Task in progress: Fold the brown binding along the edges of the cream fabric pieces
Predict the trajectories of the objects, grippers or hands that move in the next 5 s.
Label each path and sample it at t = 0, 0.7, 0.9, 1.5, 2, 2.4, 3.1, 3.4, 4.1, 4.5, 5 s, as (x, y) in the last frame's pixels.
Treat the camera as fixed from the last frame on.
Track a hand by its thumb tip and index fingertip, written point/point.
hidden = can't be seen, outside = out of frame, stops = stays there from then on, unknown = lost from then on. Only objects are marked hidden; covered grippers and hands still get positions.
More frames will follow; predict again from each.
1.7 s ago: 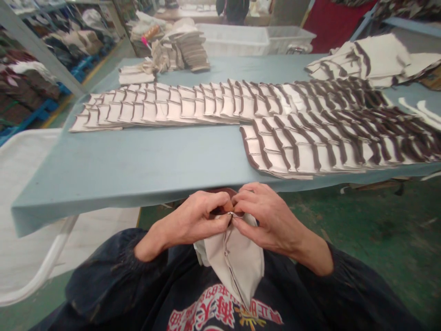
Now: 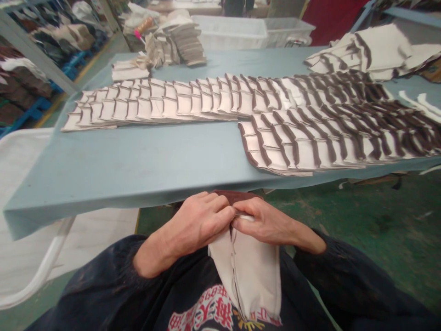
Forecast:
left hand: (232, 217)/(224, 222) (235, 212)/(231, 216) (236, 212)/(229, 218) (235, 211)/(228, 216) (235, 212)/(228, 217) (235, 214)/(230, 218) (231, 226)/(242, 214) (230, 229)/(244, 211) (230, 228)/(248, 215) (227, 218)/(243, 214) (231, 217)/(227, 228)
right hand: (235, 221)/(244, 226) (239, 220)/(244, 223) (238, 219)/(246, 220) (236, 217)/(243, 219) (236, 218)/(243, 220) (236, 221)/(243, 221) (240, 221)/(248, 224) (238, 216)/(247, 223) (237, 214)/(257, 222) (239, 222)/(260, 228) (239, 223)/(249, 232)

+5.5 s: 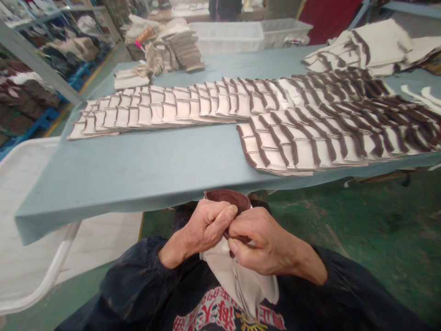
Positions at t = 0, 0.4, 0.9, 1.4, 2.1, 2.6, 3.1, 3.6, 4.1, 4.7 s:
left hand: (236, 209)/(217, 229) (231, 200)/(220, 228) (230, 198)/(221, 227) (226, 201)/(220, 226) (226, 203)/(220, 227) stops
right hand: (236, 239)/(251, 248) (228, 253)/(244, 261) (220, 247)/(237, 254) (218, 241)/(232, 246) (215, 240)/(230, 246) (215, 239)/(229, 244) (215, 238)/(227, 245) stops

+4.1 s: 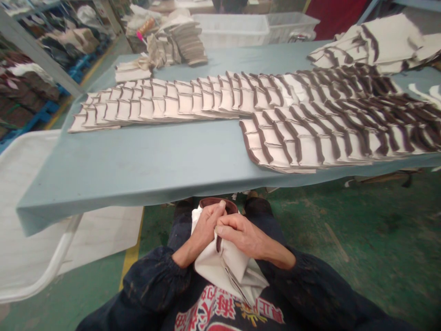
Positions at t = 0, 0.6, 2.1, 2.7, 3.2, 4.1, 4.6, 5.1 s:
cream fabric piece with brown binding: (225, 252) (225, 252) (225, 251) (227, 247) (231, 247) (236, 250) stops
left hand: (227, 200)/(222, 222) (227, 201)/(223, 223) (227, 200)/(222, 222) (217, 191)/(212, 211) (221, 208)/(222, 228) (243, 230)/(231, 240) (244, 231)/(229, 245) (245, 234)/(230, 247)
right hand: (216, 231)/(228, 238) (216, 232)/(227, 239) (215, 231)/(227, 238) (225, 226)/(241, 232) (232, 231)/(246, 242) (239, 232)/(249, 242) (237, 234)/(247, 244) (241, 237)/(250, 246)

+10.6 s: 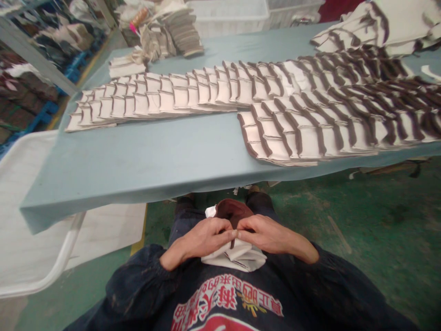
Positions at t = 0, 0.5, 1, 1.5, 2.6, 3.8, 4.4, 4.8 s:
cream fabric piece with brown binding: (233, 242) (232, 241) (232, 239) (231, 238) (229, 235) (240, 239) (238, 234) (236, 224)
left hand: (239, 232)/(225, 244) (237, 231)/(225, 243) (237, 229)/(224, 241) (237, 228)/(223, 239) (234, 223)/(222, 235) (236, 239)/(230, 246) (229, 219)/(222, 231) (224, 197)/(222, 204)
right hand: (236, 234)/(247, 243) (235, 233)/(246, 241) (234, 232)/(245, 240) (234, 231)/(244, 238) (233, 227)/(243, 235) (241, 233)/(244, 243) (240, 215)/(245, 229) (233, 190)/(237, 207)

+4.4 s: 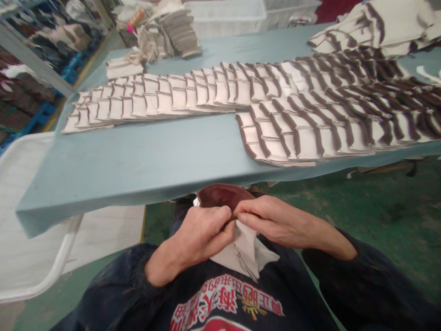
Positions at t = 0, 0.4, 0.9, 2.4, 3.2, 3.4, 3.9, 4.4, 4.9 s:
cream fabric piece with brown binding: (237, 236) (235, 226) (233, 224) (221, 233) (224, 236) stops
left hand: (228, 221)/(221, 234) (223, 199)/(221, 206) (221, 210)/(217, 217) (219, 211)/(224, 217) (234, 216)/(228, 224) (231, 214)/(224, 224) (228, 214)/(222, 225) (228, 214)/(222, 225) (230, 218)/(223, 228)
right hand: (239, 217)/(244, 231) (232, 191)/(236, 208) (244, 199)/(258, 218) (225, 225)/(241, 224) (229, 224)/(245, 224) (229, 224)/(244, 225) (229, 222)/(240, 228) (228, 221)/(239, 228) (232, 223)/(240, 230)

